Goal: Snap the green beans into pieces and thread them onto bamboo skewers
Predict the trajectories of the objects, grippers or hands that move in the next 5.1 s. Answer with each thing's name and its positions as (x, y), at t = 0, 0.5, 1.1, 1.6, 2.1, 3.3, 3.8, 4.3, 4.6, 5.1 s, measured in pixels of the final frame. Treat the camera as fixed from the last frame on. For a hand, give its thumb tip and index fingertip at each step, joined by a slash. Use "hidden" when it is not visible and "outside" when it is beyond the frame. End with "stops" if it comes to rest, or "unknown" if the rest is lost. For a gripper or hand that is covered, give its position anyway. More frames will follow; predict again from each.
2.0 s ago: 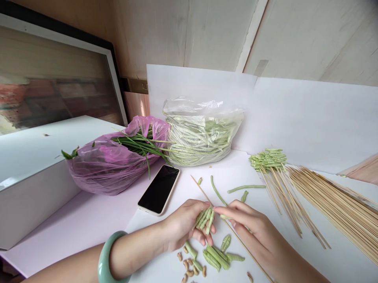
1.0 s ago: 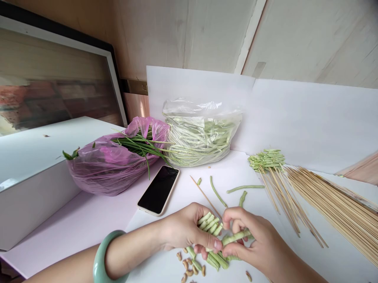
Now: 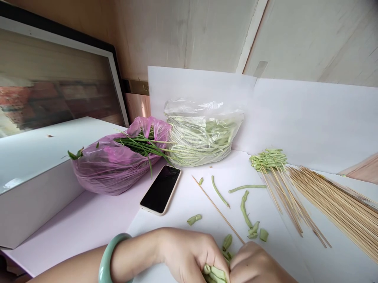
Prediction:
handful of snapped green bean pieces: (216, 237) (217, 247) (225, 257) hidden hidden (219, 268) stops
pale green bean: (241, 258) (244, 275) (237, 241) (239, 241) (261, 224) (228, 225) (224, 236) (244, 269) (247, 221) (224, 239)

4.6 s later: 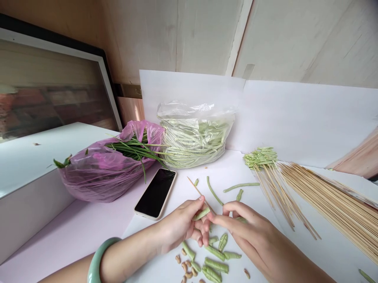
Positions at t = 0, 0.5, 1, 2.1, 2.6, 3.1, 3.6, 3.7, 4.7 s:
pale green bean: (239, 219) (218, 239) (221, 233) (235, 210) (226, 230) (223, 258) stops
bumpy green bean: (239, 197) (239, 197) (239, 197) (239, 197) (239, 197) (239, 197) (239, 208) (232, 197) hidden
left hand: (209, 197)/(212, 224) (223, 236)/(219, 245) (219, 237)/(211, 246) (211, 233)/(217, 233) (209, 239)/(212, 236) (207, 228)/(210, 224) (206, 227)/(209, 226) (208, 226)/(210, 223) (216, 218)/(208, 211)
right hand: (237, 229)/(212, 224) (224, 237)/(224, 243) (221, 238)/(231, 246) (235, 197)/(236, 217) (231, 238)/(235, 246) (245, 201)/(236, 200) (245, 193)/(238, 196) (245, 191)/(238, 192) (225, 205)/(227, 220)

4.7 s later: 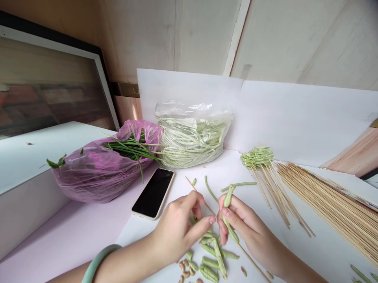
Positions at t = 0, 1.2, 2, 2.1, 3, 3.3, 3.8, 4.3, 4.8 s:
bumpy green bean: hidden (212, 212) (234, 215) (229, 217) (222, 214) (219, 203) (215, 223) (217, 221) (224, 230)
left hand: (213, 217)/(206, 210) (208, 215)/(207, 220) (207, 206)/(206, 217) (208, 210)/(207, 222) (211, 214)/(201, 235) (194, 188)/(203, 211) (203, 194)/(207, 223) (220, 219)/(212, 228) (221, 229)/(207, 233)
right hand: (223, 204)/(224, 219) (217, 218)/(217, 229) (220, 217)/(228, 237) (219, 219)/(228, 237) (214, 218)/(223, 237) (224, 203)/(210, 201) (214, 220)/(212, 217) (214, 221)/(216, 216) (214, 230)/(213, 232)

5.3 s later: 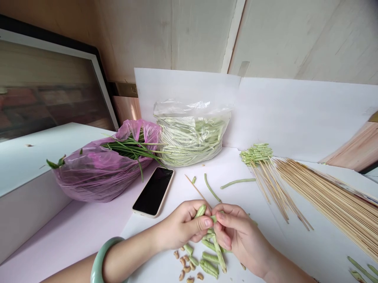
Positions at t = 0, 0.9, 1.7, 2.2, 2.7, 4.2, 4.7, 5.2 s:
bumpy green bean: (214, 219) (218, 237) (234, 226) (221, 223) hidden hidden hidden hidden
long green bean: (238, 181) (238, 181) (238, 181) (238, 181) (238, 181) (213, 224) (214, 235) (219, 246)
left hand: (214, 220)/(205, 224) (208, 238)/(207, 249) outside/(213, 277) (208, 207)/(206, 216) (212, 233)/(212, 233) (219, 222)/(209, 239) (218, 246)/(211, 252) (216, 251)/(205, 253)
right hand: (213, 211)/(216, 224) (213, 223)/(216, 238) (232, 217)/(243, 242) (219, 223)/(215, 231) (228, 194)/(222, 189) (217, 221)/(217, 230) (218, 229)/(231, 256) (216, 226)/(225, 257)

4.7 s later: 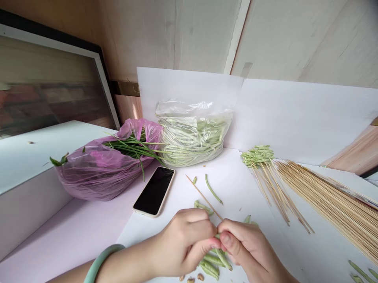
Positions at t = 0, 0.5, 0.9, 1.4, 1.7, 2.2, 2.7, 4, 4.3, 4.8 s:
long green bean: (217, 236) (222, 247) (218, 222) (217, 229) (217, 229) (240, 234) (218, 221) (220, 238) (216, 226) (232, 204)
left hand: (221, 247)/(214, 253) (219, 252)/(207, 254) (219, 225)/(208, 239) (218, 233)/(211, 247) (210, 230)/(212, 233) (201, 189)/(201, 205) (212, 200)/(210, 218) (214, 235)/(214, 246) (213, 232)/(215, 234) (202, 203)/(199, 215)
right hand: (221, 230)/(233, 258) (219, 227)/(227, 258) (224, 223)/(218, 232) (219, 224)/(231, 253) (216, 220)/(228, 245) (228, 207)/(223, 220) (220, 220)/(216, 212) (224, 219)/(233, 239) (221, 212)/(230, 236) (236, 195)/(229, 207)

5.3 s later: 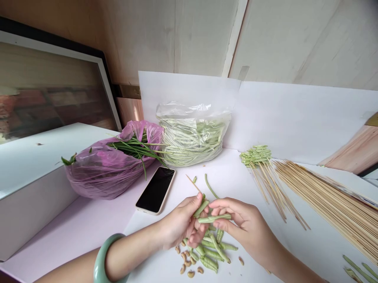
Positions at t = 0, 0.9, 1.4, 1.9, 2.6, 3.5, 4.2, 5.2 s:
thin curved green bean: (211, 188) (211, 188) (211, 188) (211, 188) (211, 188) (219, 208) (215, 212) (207, 205)
left hand: (204, 191)/(209, 214) (216, 214)/(208, 224) (214, 222)/(208, 228) (219, 249)/(216, 241) (219, 254)/(212, 244) (206, 210)/(209, 210) (212, 217)/(215, 220) (214, 216)/(208, 210)
right hand: (215, 220)/(208, 210) (213, 219)/(215, 231) (214, 207)/(221, 232) (222, 202)/(236, 218) (220, 200)/(221, 201) (226, 210)/(224, 216) (223, 206)/(226, 223) (216, 213)/(208, 223)

